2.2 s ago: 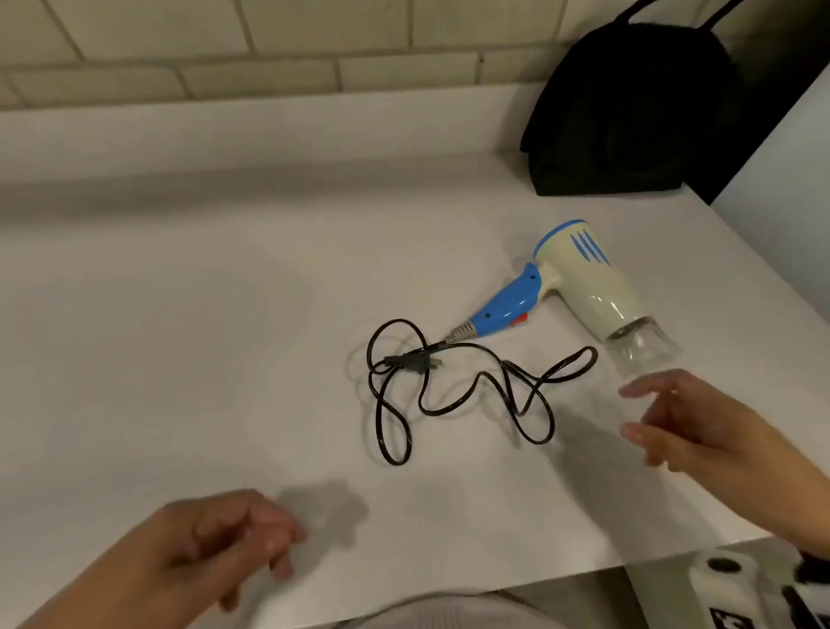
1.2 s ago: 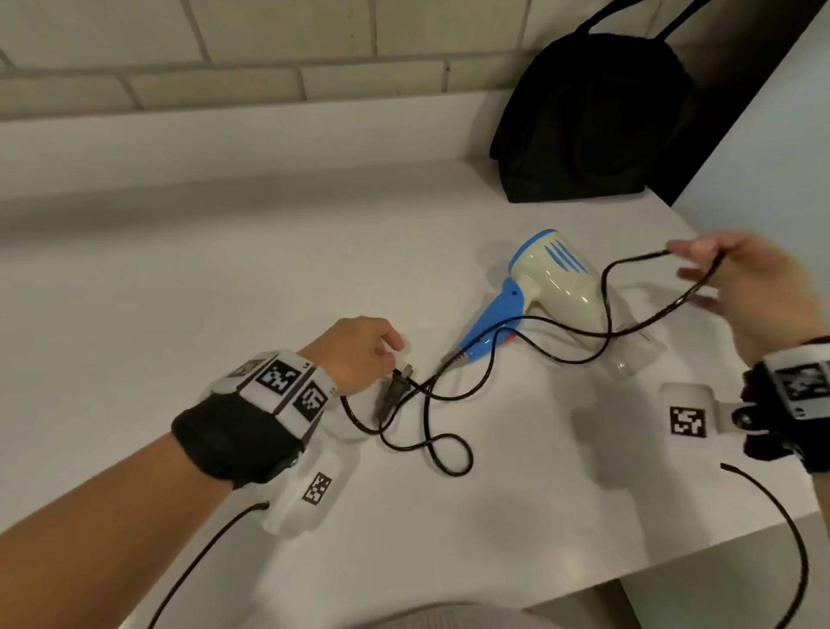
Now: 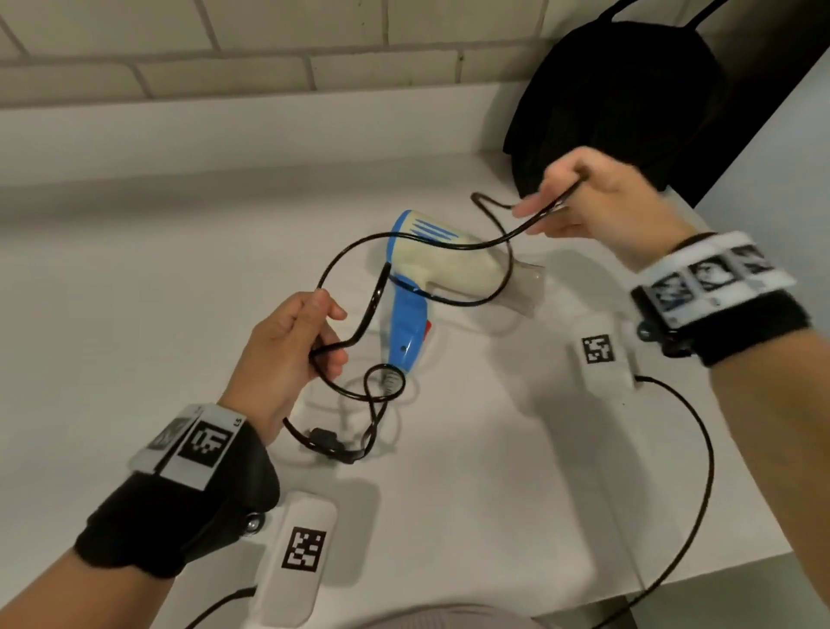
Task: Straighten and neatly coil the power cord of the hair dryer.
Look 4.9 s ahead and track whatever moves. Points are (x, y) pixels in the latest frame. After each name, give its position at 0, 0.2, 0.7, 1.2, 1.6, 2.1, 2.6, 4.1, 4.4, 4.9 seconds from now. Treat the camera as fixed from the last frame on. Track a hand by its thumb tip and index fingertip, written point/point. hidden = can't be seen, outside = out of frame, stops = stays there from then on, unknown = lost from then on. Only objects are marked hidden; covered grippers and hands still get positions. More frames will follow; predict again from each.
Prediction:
black power cord with plug: (386, 298) (420, 366) (457, 422) hidden hidden hidden hidden (453, 278) (443, 272) (624, 268)
left hand: (321, 289)/(343, 319) (321, 284)/(335, 322) (368, 327)/(371, 356) unknown
right hand: (544, 174)/(547, 188) (541, 335)/(529, 346) (642, 519)/(641, 528) unknown

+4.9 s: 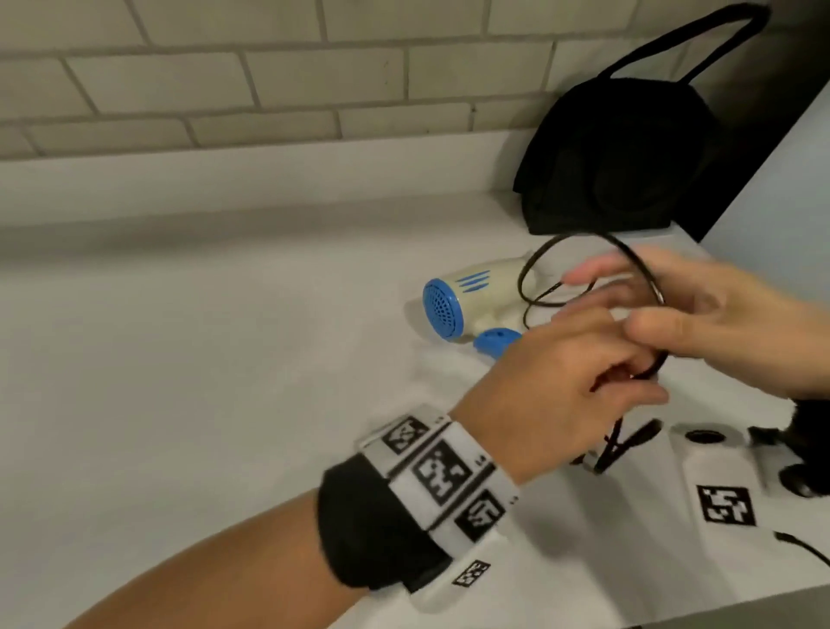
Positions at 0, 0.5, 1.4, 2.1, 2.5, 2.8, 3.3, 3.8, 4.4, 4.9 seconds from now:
cream and blue hair dryer: (489, 298) hidden hidden (317, 301) stops
black power cord with plug: (616, 298) hidden hidden (546, 353) (573, 304) (544, 310) (552, 303) (545, 270) (537, 321) (530, 324)

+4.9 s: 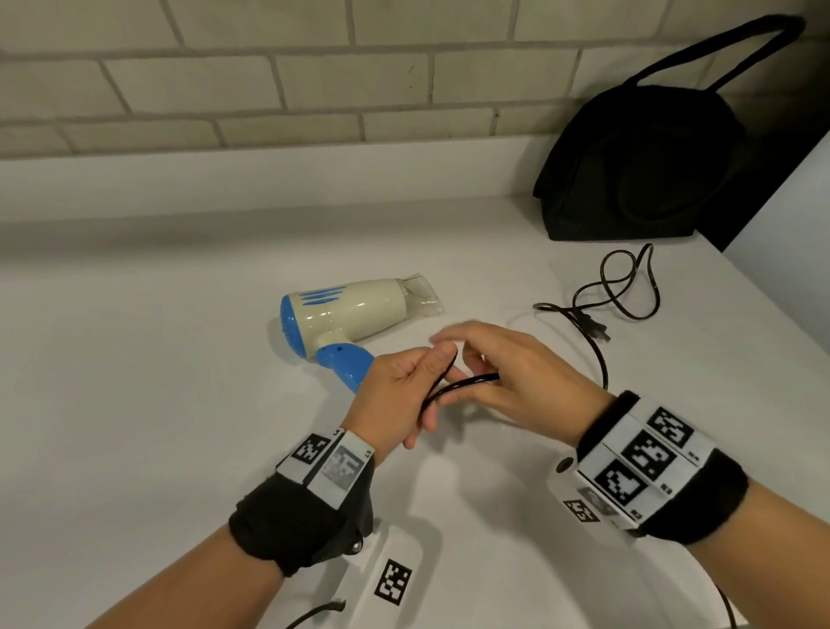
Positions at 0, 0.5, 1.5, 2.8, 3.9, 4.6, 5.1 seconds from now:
black power cord with plug: (564, 331) (550, 327) (525, 304) (519, 373) (474, 358) (502, 351) (482, 369)
left hand: (449, 337)/(468, 381) (438, 352)/(444, 397) (411, 326)/(415, 360) (493, 358)/(478, 409) (383, 301)/(383, 349) (521, 369)/(487, 406) (448, 333)/(435, 390)
right hand: (432, 387)/(429, 342) (452, 337)/(459, 351) (468, 314)/(469, 329) (471, 409)/(459, 367) (484, 362)/(503, 372) (476, 397)/(501, 375) (448, 365)/(450, 370)

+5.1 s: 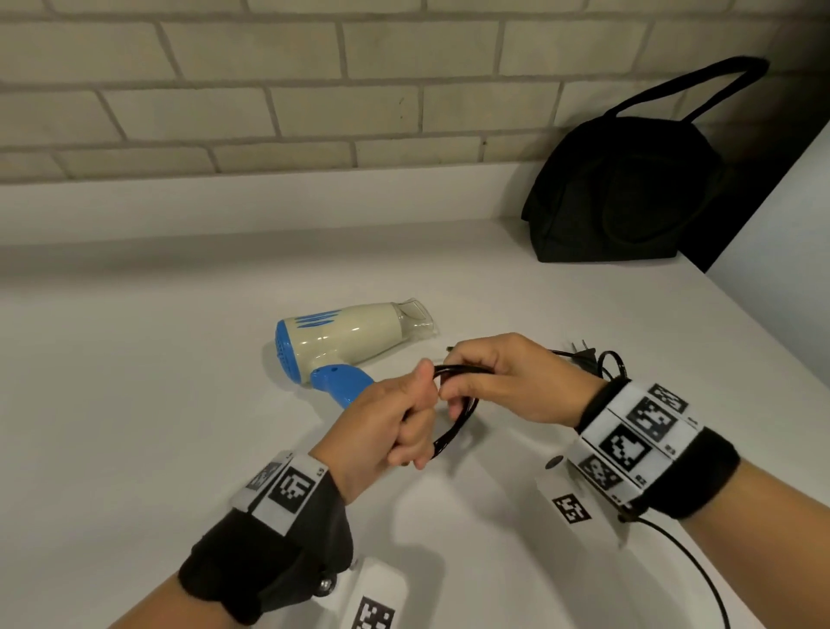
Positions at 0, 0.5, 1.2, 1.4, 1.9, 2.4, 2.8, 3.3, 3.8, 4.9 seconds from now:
black power cord with plug: (467, 393) (442, 377) (429, 328) (451, 308) (513, 353) (473, 381) (469, 418) (476, 428) (482, 432) (458, 331)
left hand: (432, 358)/(420, 416) (397, 343)/(385, 385) (377, 266)/(385, 320) (490, 299)/(489, 349) (535, 365)/(513, 398) (493, 369)/(486, 364) (453, 343)/(432, 382) (464, 336)/(441, 385) (465, 339)/(455, 390) (493, 353)/(499, 375)
right hand: (434, 389)/(437, 394) (443, 388)/(450, 394) (474, 408)/(460, 404) (513, 458)/(504, 462) (528, 391)/(541, 378) (463, 369)/(477, 367) (451, 344)/(460, 373) (459, 330)/(469, 369) (451, 318)/(465, 371) (453, 420)/(459, 442)

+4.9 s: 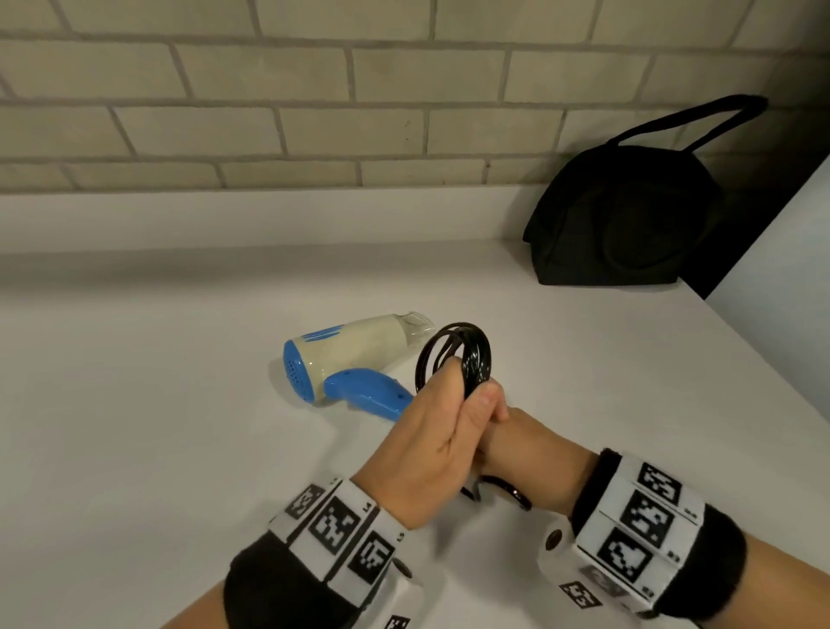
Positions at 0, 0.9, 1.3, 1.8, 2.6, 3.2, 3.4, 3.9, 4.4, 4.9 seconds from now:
black power cord with plug: (458, 361) (442, 411) (440, 406) (390, 337) (438, 448) (424, 459) (421, 457) (422, 443) (439, 439) (426, 425)
left hand: (493, 388)/(498, 407) (489, 452)/(439, 440) (412, 353)/(382, 439) (408, 324)/(406, 371) (481, 433)/(444, 443) (465, 440)/(423, 470) (456, 434)/(404, 477) (455, 404)/(396, 469) (448, 397)/(453, 394) (430, 385)/(435, 374)
right hand: (450, 450)/(456, 472) (611, 476)/(567, 469) (534, 285)/(523, 293) (423, 451)/(408, 445) (461, 416)/(446, 424) (429, 400)/(419, 386) (436, 402)/(413, 392) (421, 428)/(419, 393) (435, 418)/(439, 393) (427, 418)/(430, 412)

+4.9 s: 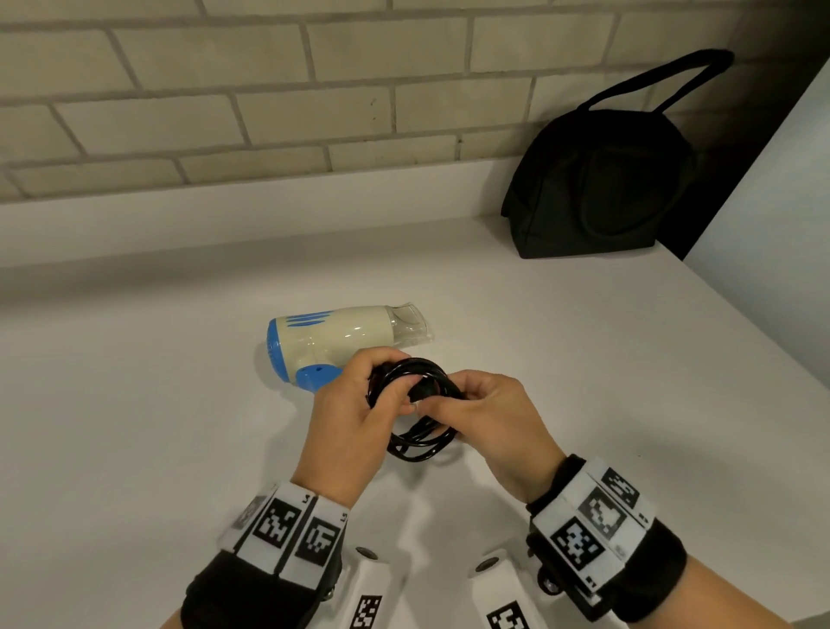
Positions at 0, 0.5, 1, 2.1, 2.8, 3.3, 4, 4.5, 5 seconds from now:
black power cord with plug: (416, 409) (415, 417) (422, 427) (463, 410) (456, 409) (447, 446) (439, 434) (434, 423) (431, 413)
left hand: (416, 369)/(420, 357) (414, 367)/(415, 391) (421, 368)/(441, 394) (462, 401)/(451, 353) (485, 399)/(479, 344) (477, 440)/(497, 417) (450, 407)/(451, 368) (428, 387)/(423, 365) (433, 391)/(410, 358)
right hand: (417, 402)/(419, 396) (440, 433)/(425, 413) (427, 434)/(408, 371) (483, 342)/(476, 344) (434, 336)/(445, 341) (390, 455)/(400, 450) (429, 366)/(431, 398) (440, 425)/(451, 392) (436, 423)/(435, 398)

